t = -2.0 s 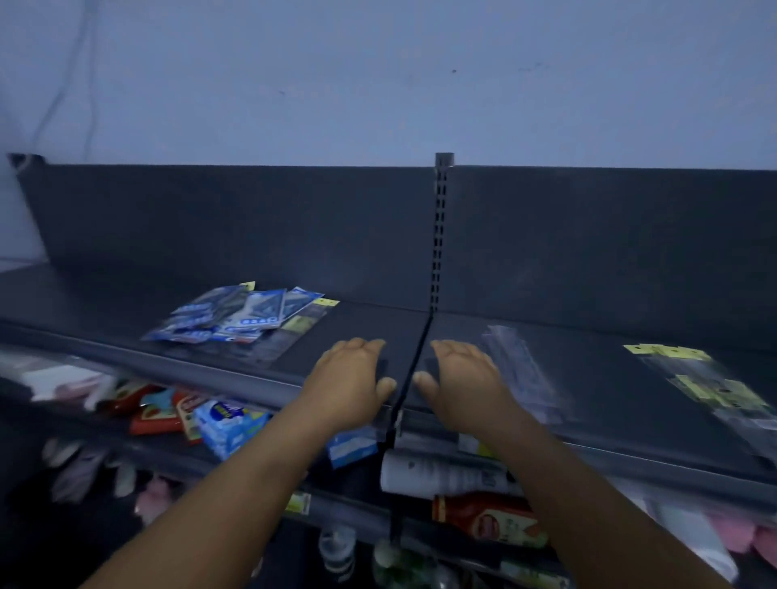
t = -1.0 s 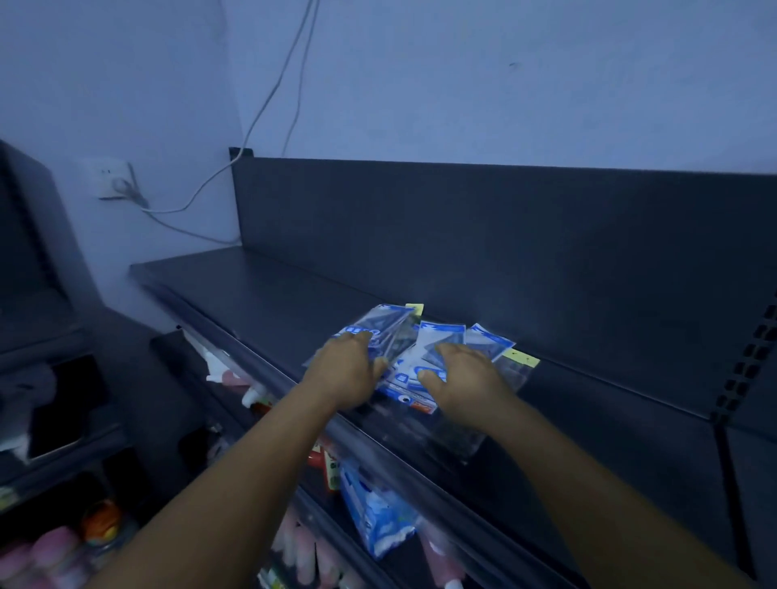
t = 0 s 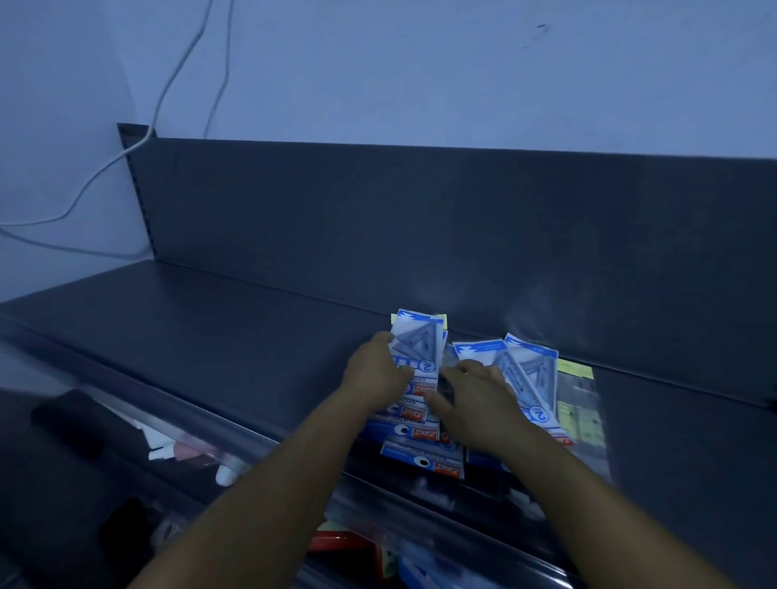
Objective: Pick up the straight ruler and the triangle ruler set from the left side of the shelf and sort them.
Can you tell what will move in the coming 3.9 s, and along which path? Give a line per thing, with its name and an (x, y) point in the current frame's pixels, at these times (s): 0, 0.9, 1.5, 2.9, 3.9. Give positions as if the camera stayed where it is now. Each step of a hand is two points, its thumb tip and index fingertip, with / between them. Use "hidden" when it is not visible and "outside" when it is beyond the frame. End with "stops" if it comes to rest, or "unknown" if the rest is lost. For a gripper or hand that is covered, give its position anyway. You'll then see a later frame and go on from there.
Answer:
bunch of blue triangle ruler packs: (418, 386) (417, 366) (401, 372) (545, 372) hidden
pair of yellow-tagged straight rulers: (446, 330) (449, 343) (439, 362) hidden outside
left hand: (409, 367)/(393, 337) (416, 365)/(406, 332) (402, 375)/(391, 343) (518, 392)/(527, 365) unknown
right hand: (424, 388)/(438, 381) (422, 385)/(444, 353) (435, 376)/(442, 353) (553, 370)/(555, 373) unknown

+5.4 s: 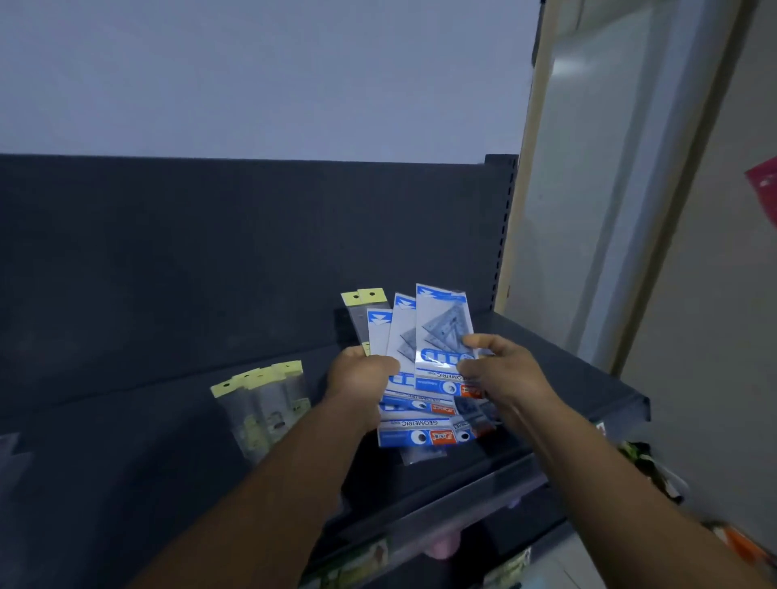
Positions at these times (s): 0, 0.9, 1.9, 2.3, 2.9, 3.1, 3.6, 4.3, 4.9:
bunch of blue triangle ruler packs: (427, 364) (426, 361) (439, 351) (445, 388) (445, 388) (445, 388) (445, 388) hidden hidden
pair of yellow-tagged straight rulers: (363, 325) (352, 324) (375, 362) (344, 364) (273, 438) (273, 438) (276, 391) (276, 391) hidden
left hand: (397, 370)/(390, 360) (408, 361)/(403, 354) (398, 350)/(394, 347) (368, 350)/(360, 348) (265, 426)/(250, 443) (259, 427)/(238, 450) (47, 535)/(21, 492) unknown
right hand: (454, 363)/(460, 346) (448, 351)/(459, 362) (449, 342)/(448, 344) (406, 347)/(411, 326) (308, 425)/(292, 420) (294, 427)/(286, 414) (69, 516)/(100, 430) unknown

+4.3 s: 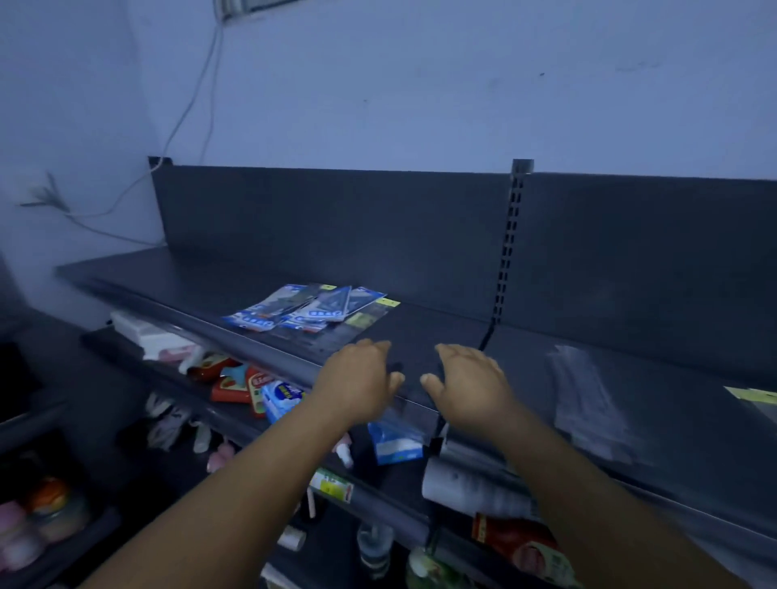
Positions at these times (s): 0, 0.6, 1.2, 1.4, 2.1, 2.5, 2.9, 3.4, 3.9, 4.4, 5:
bunch of blue triangle ruler packs: (270, 308) (270, 308) (270, 308) (267, 311) (258, 301) (247, 292) (246, 292) (260, 286) (303, 286) (315, 297) (287, 300)
yellow-tagged straight ruler: (310, 300) (310, 300) (310, 300) (303, 306) (294, 292) (284, 277) (284, 281) (297, 268) (345, 267) (359, 282) (324, 287)
clear straight ruler: hidden hidden (299, 280) (297, 280) (288, 269) (278, 252) (278, 255) (293, 259) (354, 258) (358, 274) (339, 271)
left hand: (400, 372)/(388, 346) (300, 310)/(290, 304) (278, 297)/(271, 295) (280, 294)/(275, 290) (266, 291)/(261, 267) (250, 286)/(257, 272) (254, 291)/(251, 278) (265, 281)/(271, 272) (310, 279)/(315, 269) (321, 292)/(329, 282) (293, 297)/(296, 289)
right hand: (423, 370)/(436, 349) (323, 313)/(337, 302) (283, 308)/(290, 308) (278, 311)/(288, 303) (282, 301)/(282, 300) (257, 278)/(273, 279) (265, 284)/(265, 280) (285, 279)/(282, 276) (326, 281)/(328, 284) (335, 288)/(341, 286) (317, 287)/(315, 286)

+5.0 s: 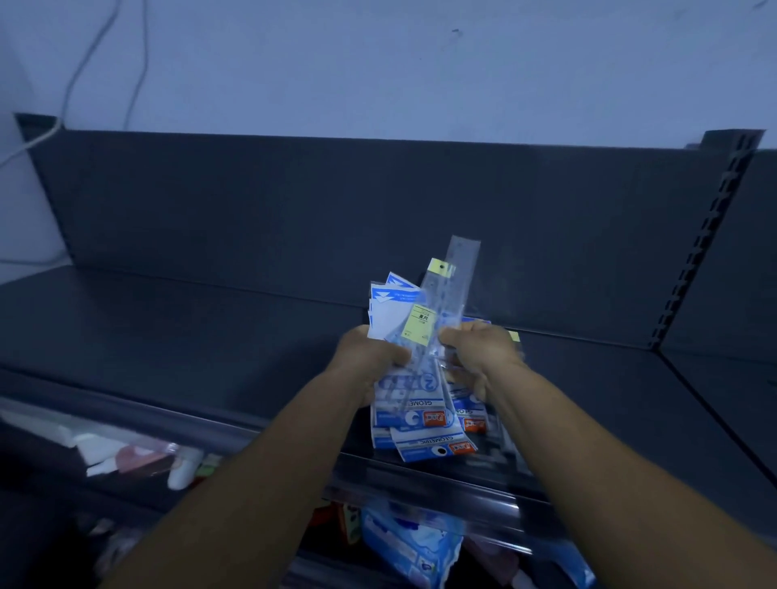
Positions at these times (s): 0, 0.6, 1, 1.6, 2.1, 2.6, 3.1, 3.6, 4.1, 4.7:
bunch of blue triangle ruler packs: (410, 370) (412, 377) (435, 356) (709, 398) outside outside outside outside outside outside
yellow-tagged straight ruler: (419, 327) (419, 332) (444, 304) (718, 342) outside outside outside outside outside outside
clear straight ruler: (454, 304) (450, 324) (479, 310) (727, 358) outside outside stops
left hand: (411, 360)/(403, 344) (413, 359)/(402, 346) (435, 336)/(430, 324) (695, 372)/(661, 333) outside/(769, 360) outside outside outside outside outside
right hand: (437, 337)/(445, 338) (445, 346)/(447, 343) (481, 324)/(473, 322) (764, 381)/outside outside outside outside outside outside outside

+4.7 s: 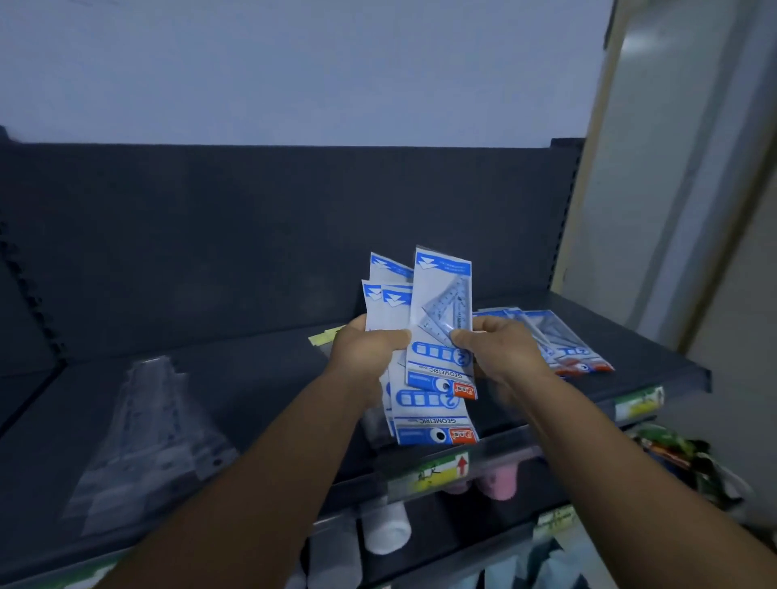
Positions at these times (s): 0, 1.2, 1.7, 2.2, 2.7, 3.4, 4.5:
bunch of blue triangle ruler packs: (425, 346) (506, 319) (527, 341) (526, 345) (525, 329) (524, 331) hidden
left hand: (411, 340)/(407, 323) (464, 305)/(450, 292) (489, 324)/(462, 330) (529, 384)/(481, 337) (541, 360)/(494, 321) (443, 382)/(406, 331) outside
right hand: (450, 328)/(456, 336) (535, 302)/(534, 308) (552, 317)/(545, 300) (531, 384)/(514, 332) (543, 364)/(522, 319) (440, 376)/(441, 323) outside

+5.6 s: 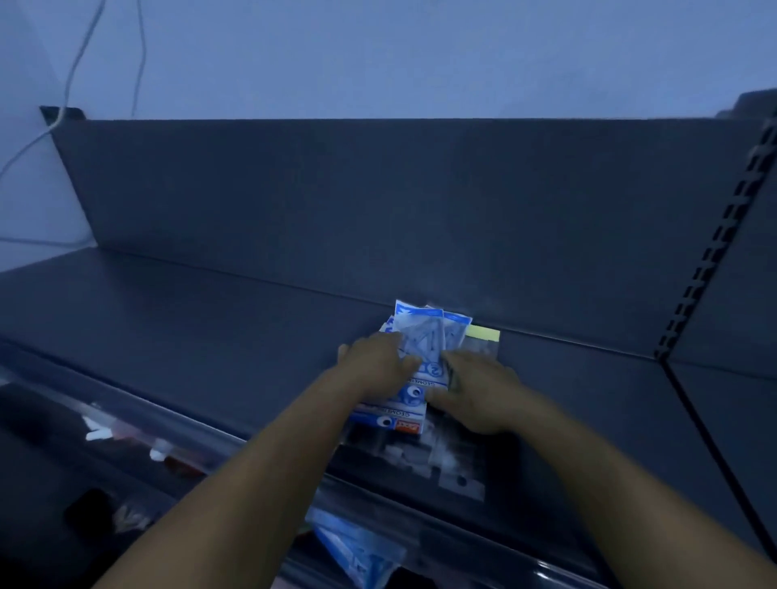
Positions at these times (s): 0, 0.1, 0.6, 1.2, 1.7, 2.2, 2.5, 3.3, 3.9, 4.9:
bunch of blue triangle ruler packs: (416, 358) (416, 358) (409, 364) (398, 360) (381, 329) (399, 329) (461, 331) outside outside outside
left hand: (416, 356)/(402, 347) (419, 351)/(408, 332) (410, 348)/(396, 320) (396, 357)/(395, 326) (372, 344)/(363, 296) (358, 375)/(367, 351) (417, 337)/(426, 343) outside outside outside
right hand: (419, 390)/(435, 366) (420, 387)/(436, 362) (411, 383)/(428, 352) (411, 401)/(409, 354) (401, 334)/(407, 324) (408, 341)/(414, 322) (478, 343)/(481, 324) outside outside unknown

